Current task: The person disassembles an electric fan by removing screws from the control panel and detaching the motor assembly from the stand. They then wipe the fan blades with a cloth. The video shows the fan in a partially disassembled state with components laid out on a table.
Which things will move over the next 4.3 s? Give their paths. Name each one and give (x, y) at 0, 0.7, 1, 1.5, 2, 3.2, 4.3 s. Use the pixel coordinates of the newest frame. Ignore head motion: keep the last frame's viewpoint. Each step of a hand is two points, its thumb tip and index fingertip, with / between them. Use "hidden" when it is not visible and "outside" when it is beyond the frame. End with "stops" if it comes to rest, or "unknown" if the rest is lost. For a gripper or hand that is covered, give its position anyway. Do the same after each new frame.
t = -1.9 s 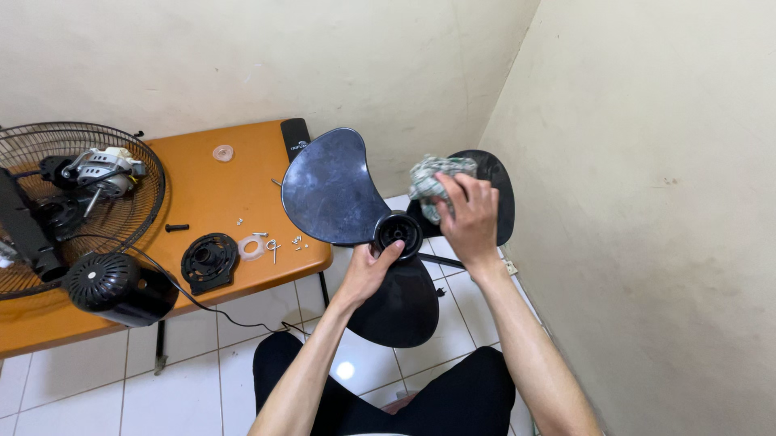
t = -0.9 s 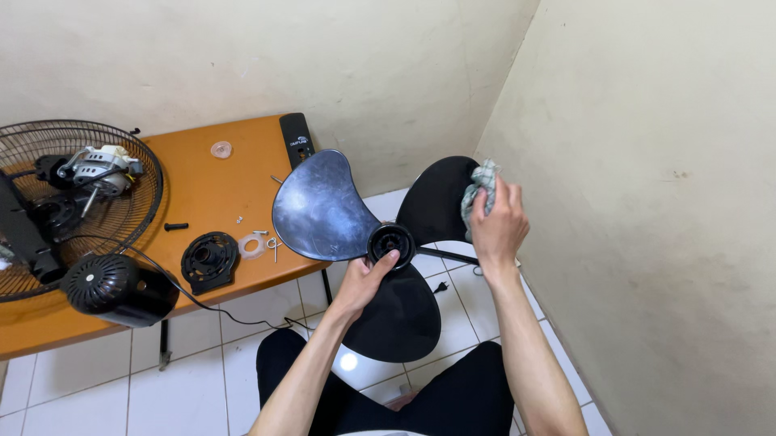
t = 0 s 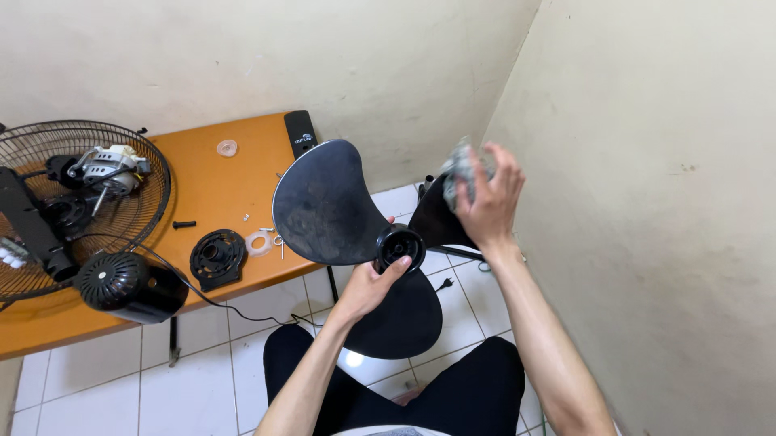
black three-blade fan propeller: (399, 248) (337, 228) (374, 243) (377, 245) (371, 255) (385, 275) (372, 251)
green and white checked cloth: (463, 173) (470, 245) (432, 210) (375, 255) (508, 221) (469, 182) (437, 220)
left hand: (407, 263)/(400, 234) (344, 241)/(319, 198) (389, 261)/(366, 216) (392, 280)/(389, 241) (377, 258)/(366, 233) (367, 266)/(374, 246) (349, 240)/(368, 228)
right hand: (457, 186)/(466, 155) (468, 245)/(480, 225) (437, 216)/(447, 200) (378, 265)/(376, 254) (507, 228)/(509, 218) (457, 188)/(492, 152) (437, 228)/(453, 192)

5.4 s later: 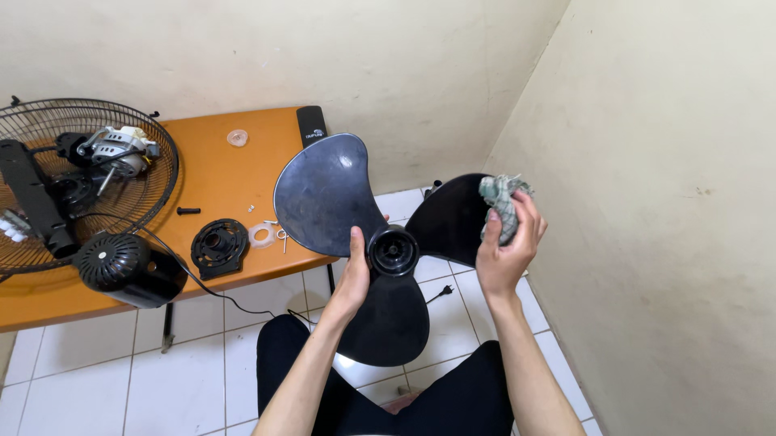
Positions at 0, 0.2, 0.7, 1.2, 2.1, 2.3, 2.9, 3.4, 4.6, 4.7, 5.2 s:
black three-blade fan propeller: (393, 251) (400, 249) (401, 252) (401, 255) (408, 243) (409, 242) (404, 242) (399, 244) (417, 246) stops
green and white checked cloth: (503, 205) (448, 235) (403, 262) (400, 268) (413, 253) (416, 251) (467, 253) (408, 250) (442, 270) (431, 269) (423, 274)
left hand: (352, 227)/(385, 216) (364, 229)/(395, 221) (367, 234)/(395, 224) (365, 235)/(400, 229) (378, 234)/(397, 222) (379, 235)/(395, 218) (365, 232)/(389, 215) (376, 247)/(390, 223) (382, 240)/(397, 231) (389, 241)/(407, 243) (395, 249)/(406, 228)
right hand: (494, 214)/(508, 201) (440, 250)/(452, 234) (397, 282)/(403, 264) (416, 284)/(408, 264) (419, 271)/(418, 248) (416, 270)/(421, 241) (477, 253)/(467, 235) (401, 268)/(413, 241) (446, 264)/(455, 261) (445, 262)/(440, 257) (443, 296)/(436, 261)

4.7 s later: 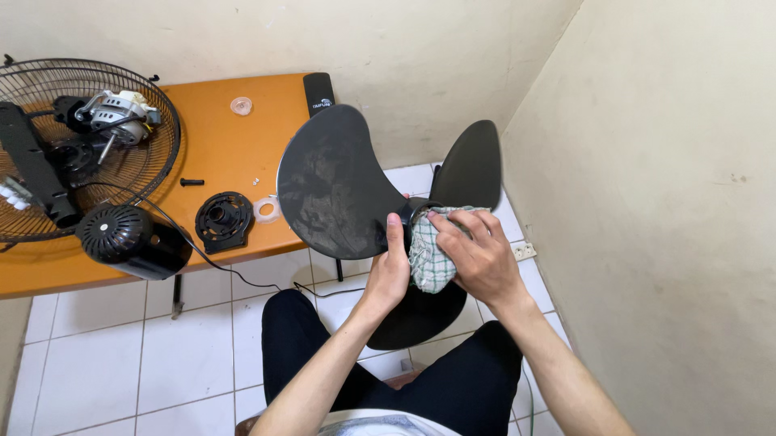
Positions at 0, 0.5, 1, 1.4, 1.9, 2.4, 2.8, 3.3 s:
black three-blade fan propeller: (422, 224) (423, 221) (425, 230) (419, 229) (426, 228) (430, 236) (434, 250) (422, 239)
green and white checked cloth: (435, 248) (426, 252) (500, 238) (423, 279) (420, 276) (506, 243) (568, 268) (424, 278)
left hand: (392, 216)/(410, 219) (397, 227)/(410, 203) (382, 217)/(409, 202) (371, 212)/(410, 204) (379, 223)/(414, 206) (378, 221)/(418, 207) (377, 220)/(427, 214) (372, 228)/(410, 212)
right hand: (449, 240)/(445, 236) (446, 275)/(440, 240) (486, 248)/(495, 218) (414, 291)/(416, 259) (442, 280)/(428, 253) (504, 240)/(503, 218) (553, 263)/(570, 244) (425, 294)/(421, 256)

